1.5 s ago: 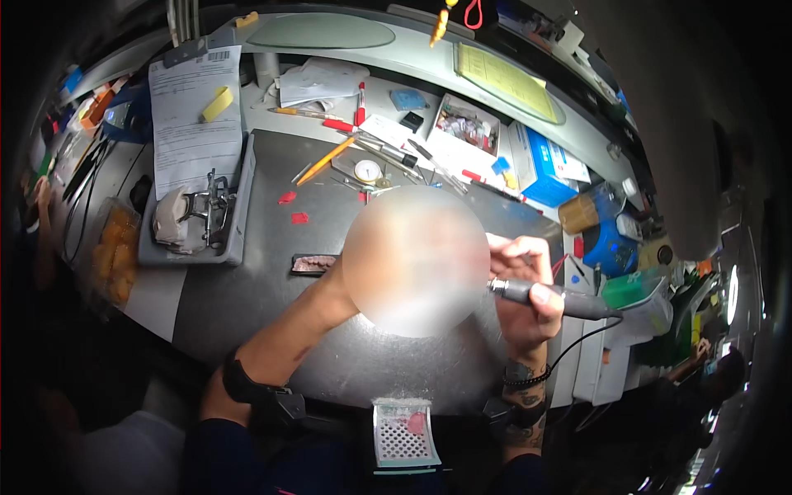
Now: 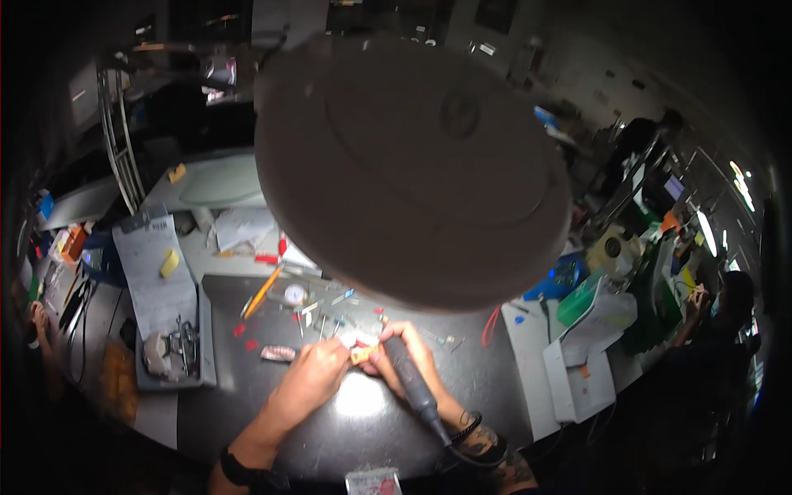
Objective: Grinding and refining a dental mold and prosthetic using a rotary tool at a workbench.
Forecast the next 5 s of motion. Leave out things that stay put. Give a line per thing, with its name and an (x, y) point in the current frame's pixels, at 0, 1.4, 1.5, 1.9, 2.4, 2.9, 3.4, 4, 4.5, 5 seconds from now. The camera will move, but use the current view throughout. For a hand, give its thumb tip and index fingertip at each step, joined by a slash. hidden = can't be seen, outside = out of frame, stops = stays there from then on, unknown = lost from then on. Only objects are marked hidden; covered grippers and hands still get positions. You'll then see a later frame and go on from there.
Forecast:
gray rotary handpiece: (410, 376) (440, 380) (438, 382) (438, 385) (438, 389) (447, 383) (442, 384) (447, 381) (445, 386) (445, 361)
small orange dental model: (363, 354) (386, 349) (382, 353) (383, 356) (383, 356) (381, 359) (372, 359) (363, 365) (365, 363) (352, 360)
left hand: (350, 361)/(347, 359) (368, 353)/(374, 335) (367, 359)/(372, 340) (367, 361)/(373, 342) (367, 364)/(370, 347) (381, 373)/(370, 344) (365, 361)/(361, 344) (375, 381)/(366, 351) (365, 379)/(365, 347) (353, 370)/(350, 356)
right hand: (373, 351)/(381, 337) (388, 359)/(410, 334) (385, 363)/(409, 339) unknown

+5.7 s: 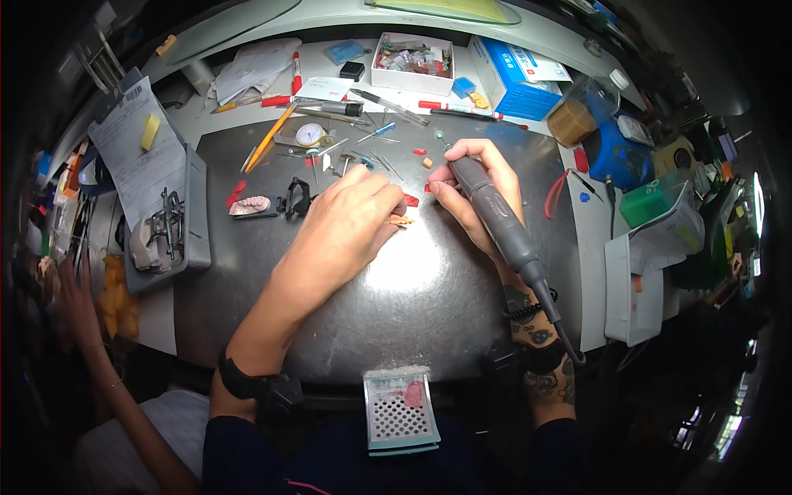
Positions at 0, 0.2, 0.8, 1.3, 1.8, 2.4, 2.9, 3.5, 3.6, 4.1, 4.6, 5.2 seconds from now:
gray rotary handpiece: (494, 212) (496, 214) (503, 207) (489, 216) (474, 217) (472, 222) (474, 223) (475, 224) (474, 224) (473, 226) stops
left hand: (391, 224)/(391, 209) (411, 226)/(405, 202) (403, 208)/(403, 197) (400, 215)/(391, 205) (396, 216)/(401, 201) (399, 215)/(401, 201) (398, 214)/(401, 197) (401, 213)/(396, 204) (399, 217)/(398, 201) stops
right hand: (436, 186)/(448, 155) (432, 190)/(447, 157) (432, 195)/(439, 172) (428, 195)/(434, 170) (421, 193)/(425, 170) (422, 193)/(426, 172) (421, 194)/(428, 172) (420, 202)/(426, 179) (420, 201)/(424, 180) (417, 202)/(424, 181) (414, 203)/(423, 182) (410, 202)/(420, 183)

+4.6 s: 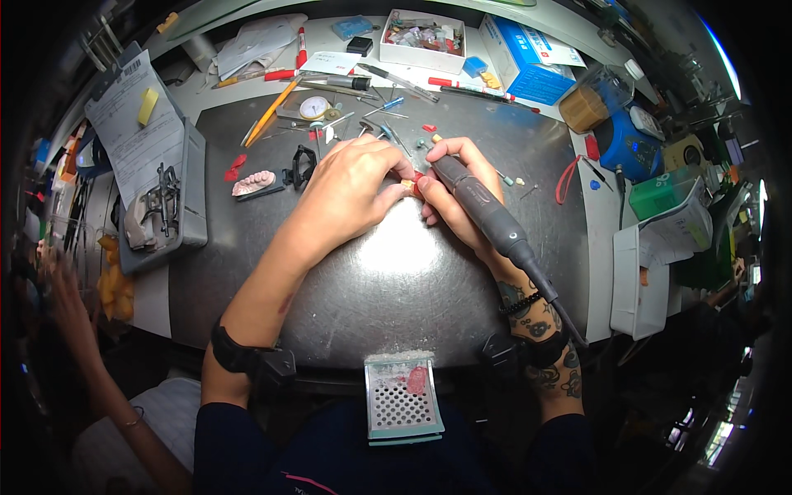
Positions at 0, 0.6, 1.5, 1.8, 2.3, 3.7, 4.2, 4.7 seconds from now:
gray rotary handpiece: (481, 205) (477, 207) (472, 213) (480, 208) (529, 210) (533, 227) (527, 216) (524, 219)
small orange dental model: (410, 187) (408, 189) (406, 190) (418, 190) (434, 163) (422, 171) (411, 171) (410, 183)
left hand: (404, 190)/(400, 173) (401, 192)/(404, 176) (402, 194)/(404, 180) (402, 192)/(406, 175) (414, 173)/(417, 147) (430, 182)/(425, 157) (413, 191)/(413, 149) (417, 198)/(424, 156)
right hand: (422, 180)/(432, 159) (418, 178)/(428, 159) (419, 182)/(428, 162) (428, 171)/(439, 152) (452, 176)/(480, 139) (447, 178)/(481, 153) (449, 178)/(478, 147) (447, 181)/(467, 152)

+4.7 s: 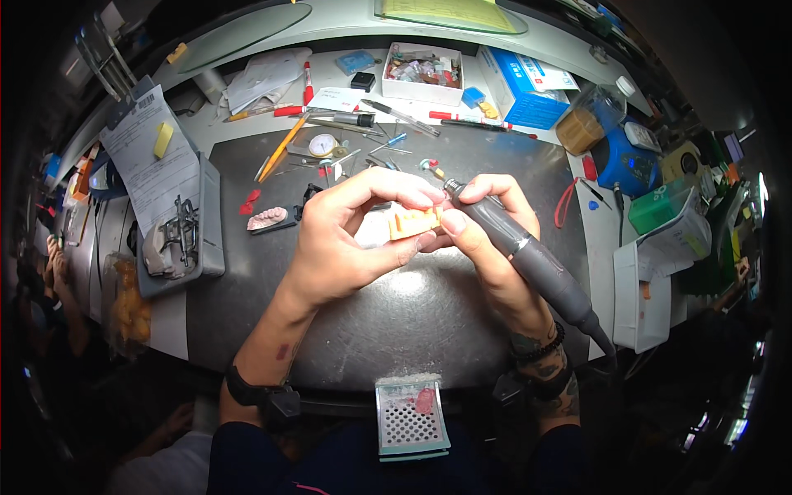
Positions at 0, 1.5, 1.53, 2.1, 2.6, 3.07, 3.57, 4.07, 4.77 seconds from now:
gray rotary handpiece: (520, 250) (482, 263) (481, 263) (506, 246) (534, 243) (555, 229) stops
small orange dental model: (415, 222) (415, 242) (414, 242) hidden hidden hidden hidden hidden hidden
left hand: (421, 234)/(427, 196) (411, 242)/(407, 233) (411, 242)/(407, 233) (419, 224)/(424, 208) (435, 240)/(453, 211) (431, 229)/(437, 212) (432, 241)/(437, 224) unknown
right hand: (448, 219)/(466, 190) (434, 225)/(439, 206) (434, 226)/(439, 206) (441, 212)/(454, 191) (466, 227)/(488, 179) (548, 211)/(518, 201) (538, 211)/(513, 208) (532, 213)/(519, 217) (535, 213)/(511, 208)

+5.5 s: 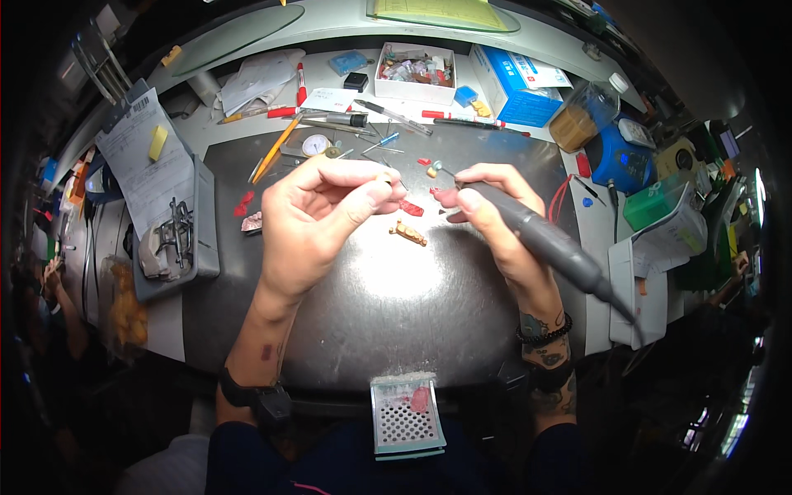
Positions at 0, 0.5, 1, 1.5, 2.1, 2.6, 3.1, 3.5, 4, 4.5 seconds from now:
gray rotary handpiece: (532, 230) (500, 247) (519, 253) (517, 258) (517, 250) (513, 250) (506, 249) (510, 250) (506, 248) (468, 252)
small orange dental model: (408, 233) (421, 216) (422, 216) (425, 218) (414, 214) (409, 217) (399, 213) (400, 219) (399, 218) (386, 207)
left hand: (380, 191)/(380, 176) (397, 226)/(398, 205) (408, 226)/(416, 199) (406, 212)/(414, 198) (416, 223)/(410, 190) (417, 223)/(410, 203) (407, 228)/(398, 195) (417, 236)/(409, 201) (410, 228)/(408, 200) (359, 220)/(356, 193)
right hand: (461, 198)/(462, 181) (431, 220)/(447, 195) (446, 216)/(473, 188) (440, 225)/(473, 194) (442, 214)/(471, 186) (439, 216)/(465, 189) (432, 218)/(451, 191) (436, 223)/(451, 196) (431, 221)/(448, 196) (414, 222)/(434, 192)

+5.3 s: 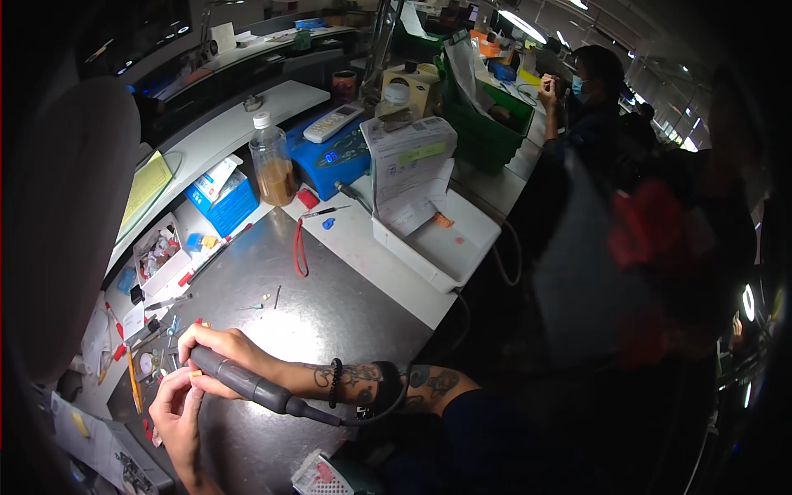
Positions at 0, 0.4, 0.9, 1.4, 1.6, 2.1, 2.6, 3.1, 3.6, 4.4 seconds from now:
left hand: (198, 387)/(193, 374) (203, 387)/(197, 377) (202, 386)/(195, 377) (201, 382)/(196, 373) (199, 388)/(195, 380) (192, 388)/(187, 377) (183, 381)/(185, 365) (177, 381)/(183, 367) (182, 386)/(189, 371) (188, 389)/(182, 378)
right hand: (198, 380)/(188, 354) (206, 378)/(197, 355) (200, 377)/(193, 361) (197, 362)/(192, 357) (279, 344)/(279, 349) (196, 369)/(195, 355) (190, 379)/(187, 354) (189, 376)/(188, 352) (190, 379)/(188, 355) (196, 379)/(191, 355)

